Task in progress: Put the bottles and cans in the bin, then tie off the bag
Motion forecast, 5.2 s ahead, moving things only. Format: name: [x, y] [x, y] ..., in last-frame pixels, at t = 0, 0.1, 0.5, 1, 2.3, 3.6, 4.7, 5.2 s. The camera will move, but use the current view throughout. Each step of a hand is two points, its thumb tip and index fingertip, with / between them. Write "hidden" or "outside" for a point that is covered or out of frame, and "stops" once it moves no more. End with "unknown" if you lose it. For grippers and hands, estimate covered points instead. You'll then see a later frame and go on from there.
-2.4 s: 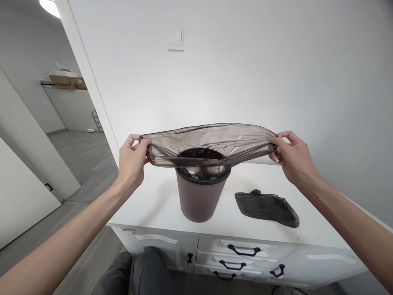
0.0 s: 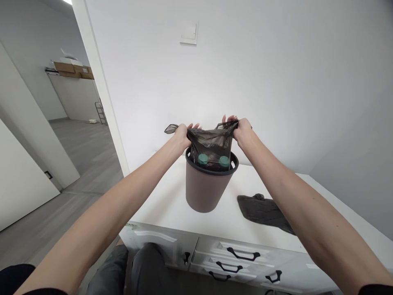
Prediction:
filled black trash bag: [211, 149] [213, 147] [217, 129] [203, 190] hidden hidden [210, 225] [228, 207]
left hand: [189, 125]/[192, 122] [190, 117]/[193, 114] [181, 73]/[181, 69] [142, 10]/[124, 7] [168, 233]/[180, 245] outside/[184, 243] [229, 236]/[204, 183] [226, 199]/[225, 191]
right hand: [235, 120]/[240, 119] [237, 108]/[242, 105] [272, 59]/[278, 56] unknown

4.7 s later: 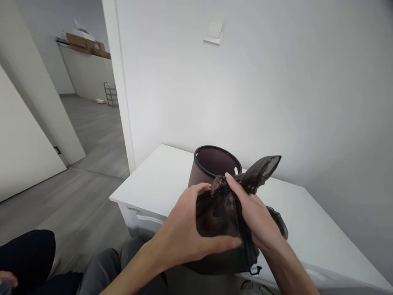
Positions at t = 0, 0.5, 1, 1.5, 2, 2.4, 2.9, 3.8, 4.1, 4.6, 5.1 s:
filled black trash bag: [221, 225] [236, 212] [248, 205] [254, 198] [238, 198] [230, 194] [229, 199] [215, 216] [217, 215] [223, 208] [234, 217]
left hand: [234, 236]/[215, 188] [230, 203]/[230, 196] [232, 187]/[235, 194] [251, 192]/[244, 192] [235, 185]/[232, 190] [232, 172]/[234, 178] [231, 182]/[225, 194] [205, 181]/[200, 190] [196, 176]/[189, 184] [216, 174]/[205, 182] [189, 186]/[191, 180]
right hand: [224, 179]/[219, 181] [227, 172]/[215, 179] [252, 175]/[250, 195] [265, 169]/[265, 192] [247, 192]/[232, 187] [242, 195]/[227, 188] [236, 196]/[228, 195] [242, 216]/[238, 218] [252, 220]/[250, 228] [242, 204]/[240, 209] [251, 217]/[252, 231]

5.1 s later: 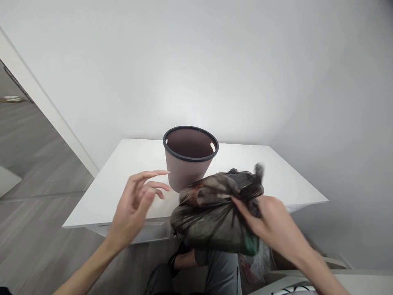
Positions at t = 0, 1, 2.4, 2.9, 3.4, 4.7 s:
filled black trash bag: [216, 215] [225, 149] [229, 156] stops
empty black bin liner: [243, 176] [243, 176] [240, 200] outside hidden hidden
left hand: [156, 189]/[158, 180] [148, 183]/[146, 189] [151, 188]/[148, 196] [200, 234]/[197, 220] unknown
right hand: [234, 199]/[237, 213] [235, 146]/[236, 151] [226, 199]/[224, 190] [232, 241]/[218, 229] [261, 248]/[243, 231] [259, 238]/[261, 250]

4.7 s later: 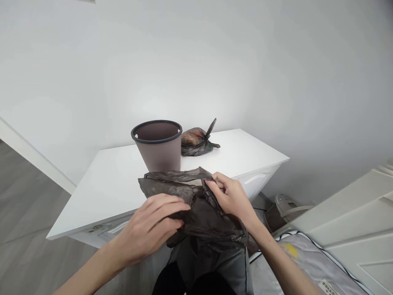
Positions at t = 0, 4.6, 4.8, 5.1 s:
empty black bin liner: [195, 205] [158, 149] stops
mauve plastic waste bin: [159, 150] [158, 161] stops
left hand: [175, 218]/[181, 225] [145, 181]/[137, 156] [135, 187]/[129, 172] [131, 182]/[128, 175]

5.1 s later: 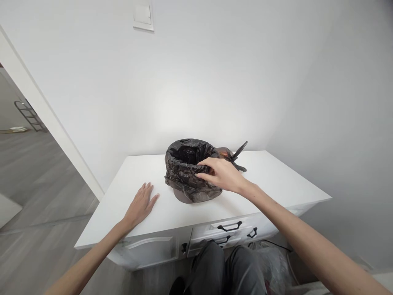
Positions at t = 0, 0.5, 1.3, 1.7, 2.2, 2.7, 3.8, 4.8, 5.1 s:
empty black bin liner: [192, 167] [233, 177] [265, 170] [269, 174] stops
mauve plastic waste bin: [190, 180] [229, 190] [258, 181] stops
left hand: [158, 196]/[154, 186] [156, 199]/[154, 190] [163, 209]/[161, 196] stops
right hand: [199, 174]/[197, 166] [245, 181]/[245, 180] [265, 184]/[271, 169] [212, 205]/[212, 195] [209, 197]/[208, 187] [209, 196]/[208, 187] [210, 196]/[209, 187] [211, 195]/[209, 186] [214, 188]/[218, 174]

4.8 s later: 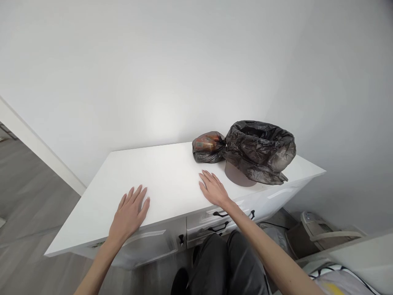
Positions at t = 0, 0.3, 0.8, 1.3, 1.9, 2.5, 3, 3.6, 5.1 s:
filled black trash bag: [208, 147] [208, 147] [208, 147] [208, 147] [200, 145] [194, 148] [182, 165] [163, 184] [162, 189]
left hand: [149, 201]/[147, 188] [149, 202]/[147, 189] [149, 202]/[147, 189] [148, 202]/[147, 190] [147, 203]/[146, 191] [145, 203]/[146, 191] [147, 203]/[147, 193] [156, 199]/[158, 197] [126, 198]/[121, 195]
right hand: [201, 183]/[200, 174] [204, 176]/[208, 161] [210, 166]/[219, 152] [209, 162]/[215, 151] [211, 154]/[215, 149] [205, 154]/[207, 150] [184, 176]/[186, 176] [168, 202]/[164, 193] [194, 213]/[185, 203]

